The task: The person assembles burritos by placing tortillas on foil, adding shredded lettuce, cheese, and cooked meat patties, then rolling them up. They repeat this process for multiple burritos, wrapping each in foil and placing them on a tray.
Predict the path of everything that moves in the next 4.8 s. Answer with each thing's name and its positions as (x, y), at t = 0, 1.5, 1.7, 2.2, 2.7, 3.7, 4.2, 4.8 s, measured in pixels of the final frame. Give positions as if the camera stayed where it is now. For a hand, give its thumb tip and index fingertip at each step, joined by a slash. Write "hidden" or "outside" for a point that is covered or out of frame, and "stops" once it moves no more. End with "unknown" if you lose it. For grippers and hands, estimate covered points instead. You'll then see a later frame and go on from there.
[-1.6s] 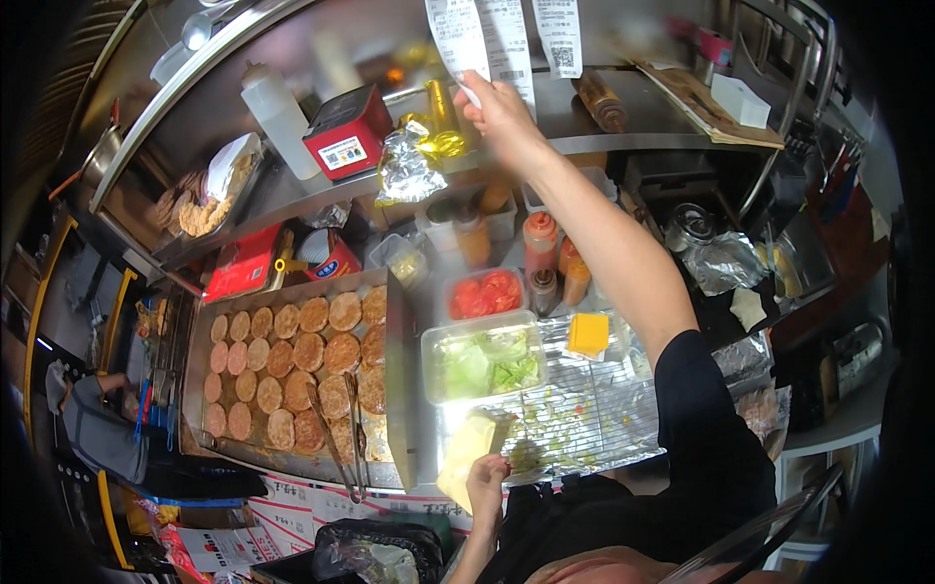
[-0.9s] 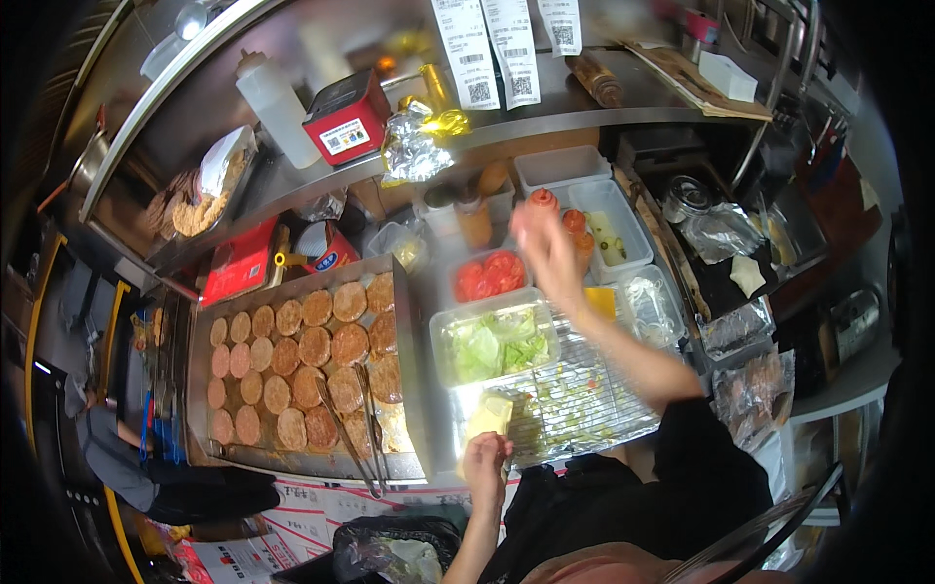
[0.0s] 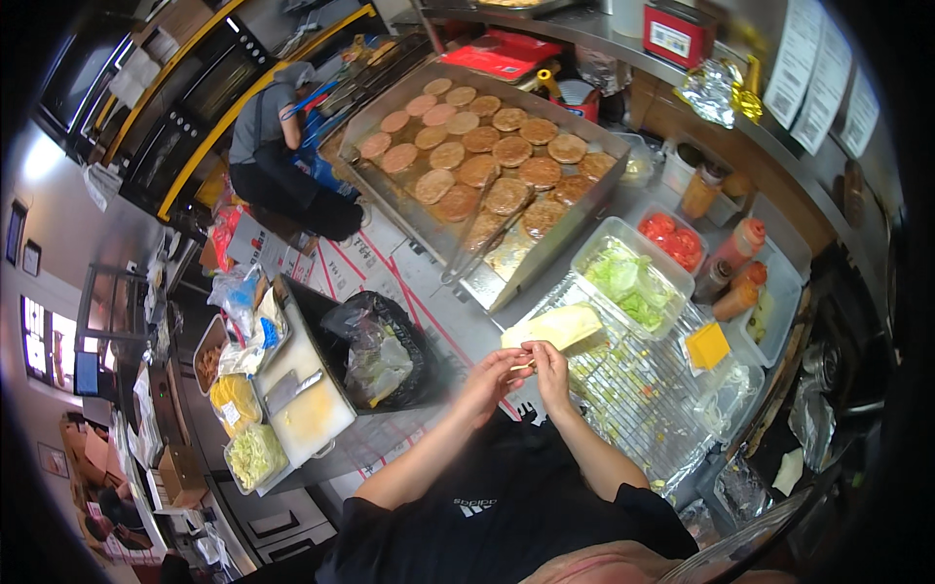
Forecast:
metal tongs: (479, 234) (538, 206) (521, 161) (401, 89) (412, 151) (492, 244) stops
left hand: (511, 357)/(520, 352) (423, 315)/(422, 316) (425, 317)/(423, 318) (408, 309)/(407, 309) (392, 303)/(387, 306) (432, 336)/(437, 333) (427, 329)/(420, 320) (439, 337)/(444, 332)
right hand: (534, 347)/(525, 346) (480, 256)/(496, 245) (476, 207)/(497, 205) (392, 96)/(412, 89) (397, 174)/(418, 173) (473, 303)/(497, 286) (531, 366)/(534, 355) (550, 374)/(556, 370)

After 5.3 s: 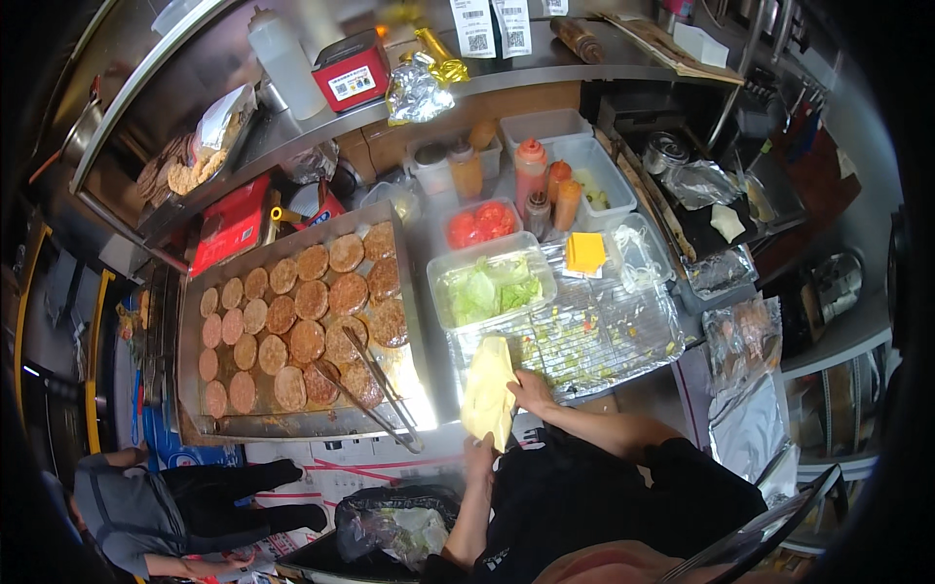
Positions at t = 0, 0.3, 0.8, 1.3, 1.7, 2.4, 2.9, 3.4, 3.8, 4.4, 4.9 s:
left hand: (491, 434)/(478, 430) (483, 435)/(471, 431) (482, 504)/(475, 505) (482, 462)/(473, 465) (507, 512)/(500, 513) outside outside outside (439, 528)/(432, 523) (483, 533)/(487, 533) (443, 491)/(444, 493)
right hand: (508, 384)/(514, 384) (512, 396)/(514, 397) (533, 415)/(530, 413) (548, 404)/(540, 399) (547, 423)/(538, 422) (491, 493)/(484, 491) (463, 532)/(457, 530) (459, 535)/(455, 531) (468, 527)/(464, 524) (496, 467)/(487, 463) (489, 439)/(485, 435)

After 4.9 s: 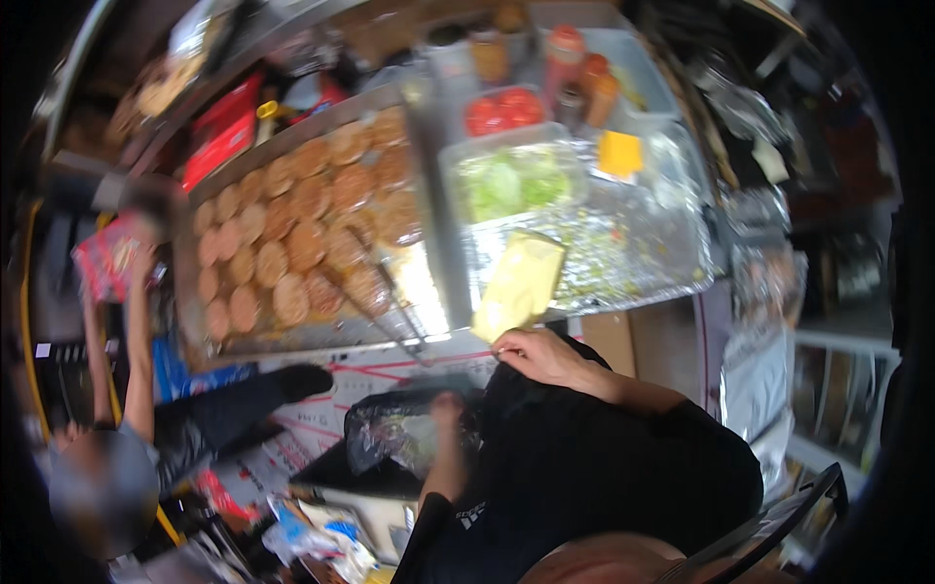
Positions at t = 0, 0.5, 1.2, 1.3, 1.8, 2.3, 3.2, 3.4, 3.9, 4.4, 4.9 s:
left hand: (453, 394)/(453, 396) (480, 414)/(481, 409) (514, 382)/(513, 377) (520, 379)/(519, 374) (528, 396)/(525, 393) (533, 391)/(527, 385) (535, 402)/(532, 396) (529, 402)/(527, 395) (537, 397)/(533, 395) (536, 401)/(540, 401) (516, 400)/(518, 403)
right hand: (505, 355)/(502, 349) (515, 352)/(510, 347) (734, 260)/(733, 256) (705, 255)/(702, 252) (652, 259)/(649, 257) (600, 306)/(594, 304) (597, 310)/(592, 307) (599, 308)/(594, 304) (597, 307)/(592, 306) (594, 314)/(589, 312) (553, 315)/(547, 313)

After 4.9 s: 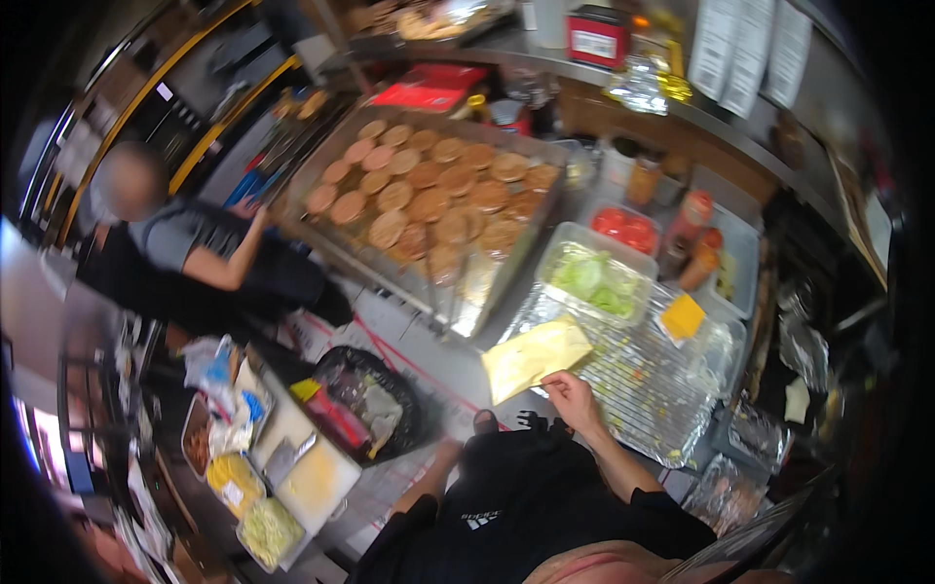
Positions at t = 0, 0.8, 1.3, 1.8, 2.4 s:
left hand: (462, 450)/(461, 453) (462, 443)/(462, 446) (439, 462)/(435, 463) (443, 427)/(446, 436) (447, 438)/(445, 442)
right hand: (547, 388)/(544, 384) (440, 368)/(427, 348) (551, 399)/(553, 397) (563, 367)/(559, 375) (557, 373)/(555, 381)

